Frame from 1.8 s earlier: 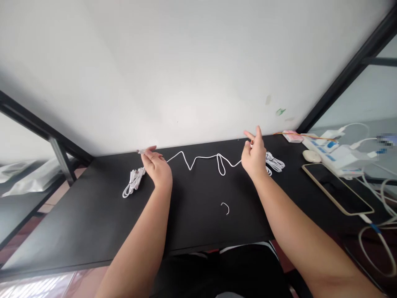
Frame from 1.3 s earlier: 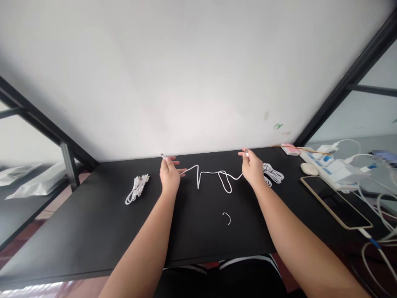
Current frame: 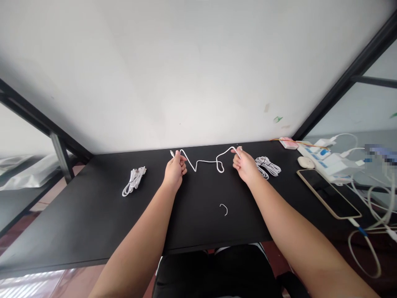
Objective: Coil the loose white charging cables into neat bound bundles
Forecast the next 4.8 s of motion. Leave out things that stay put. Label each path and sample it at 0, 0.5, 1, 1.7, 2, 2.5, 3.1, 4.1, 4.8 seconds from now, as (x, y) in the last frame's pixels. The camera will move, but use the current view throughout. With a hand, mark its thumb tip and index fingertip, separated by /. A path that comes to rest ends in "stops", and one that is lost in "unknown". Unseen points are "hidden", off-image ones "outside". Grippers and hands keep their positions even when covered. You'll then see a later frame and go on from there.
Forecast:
white charging cable: (207, 161) (208, 161) (207, 160) (207, 160) (207, 158) (207, 162) (205, 162) (205, 158) (196, 171)
left hand: (179, 150)/(184, 160) (181, 153)/(193, 156) (185, 154)/(198, 157) (184, 153)/(193, 156) (188, 154)/(198, 156) (188, 154)/(200, 155) (181, 153)/(200, 155) unknown
right hand: (237, 144)/(233, 152) (233, 147)/(228, 151) (229, 148)/(222, 153) (235, 148)/(228, 151) (233, 148)/(226, 151) (233, 149)/(226, 151) (236, 148)/(229, 151) (228, 148)/(225, 157) (216, 158)/(223, 167)

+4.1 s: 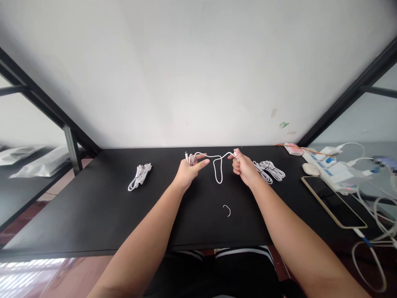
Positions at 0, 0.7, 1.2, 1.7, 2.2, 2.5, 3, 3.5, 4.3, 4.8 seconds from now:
white charging cable: (210, 158) (201, 171) (201, 169) (206, 164) (218, 169) (219, 166) (195, 160) (195, 163) (209, 167) (203, 164)
right hand: (234, 150)/(230, 159) (222, 159)/(228, 169) unknown

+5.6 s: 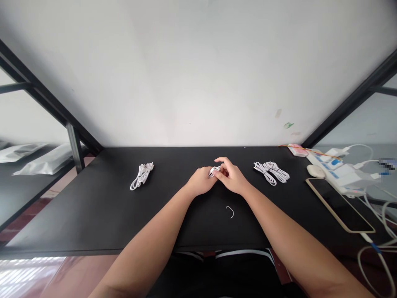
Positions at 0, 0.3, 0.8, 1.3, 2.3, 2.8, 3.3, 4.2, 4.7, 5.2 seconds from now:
left hand: (217, 174)/(214, 181) (218, 177)/(214, 184) (220, 177)/(214, 181) (224, 178)/(218, 186) (227, 176)/(223, 186) (226, 173)/(215, 182) (219, 165)/(215, 178) (220, 167)/(218, 178) (220, 168)/(216, 180) (222, 170)/(218, 180)
right hand: (214, 172)/(215, 164) (213, 175)/(216, 174) (220, 166)/(222, 169) (220, 167)/(223, 170) (225, 163)/(226, 168) (221, 163)/(223, 166) (214, 174)/(217, 176) (216, 183)/(218, 181) (215, 183)/(219, 184) (216, 186)/(223, 188)

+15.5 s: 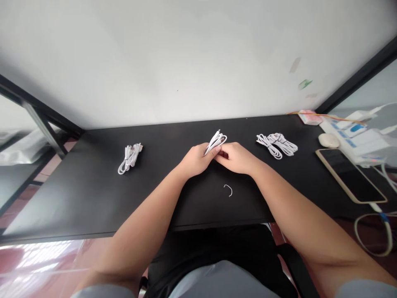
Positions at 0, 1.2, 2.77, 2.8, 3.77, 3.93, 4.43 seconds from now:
white charging cable: (216, 142) (211, 138) (205, 137) (204, 137) (209, 135) stops
white twist tie: (230, 190) (230, 190) (230, 185) (230, 186) (209, 146) (205, 139) (204, 139)
left hand: (219, 147)/(212, 158) (216, 149)/(211, 152) (206, 137)/(208, 148) (206, 137)/(208, 148) (208, 141)/(212, 149) (207, 139)/(210, 146) (206, 136)/(207, 145)
right hand: (215, 156)/(221, 160) (208, 141)/(207, 141) (226, 188)/(229, 189) (227, 188)/(229, 190) (206, 139)/(202, 136) (209, 138)/(203, 135) (209, 140)/(205, 139)

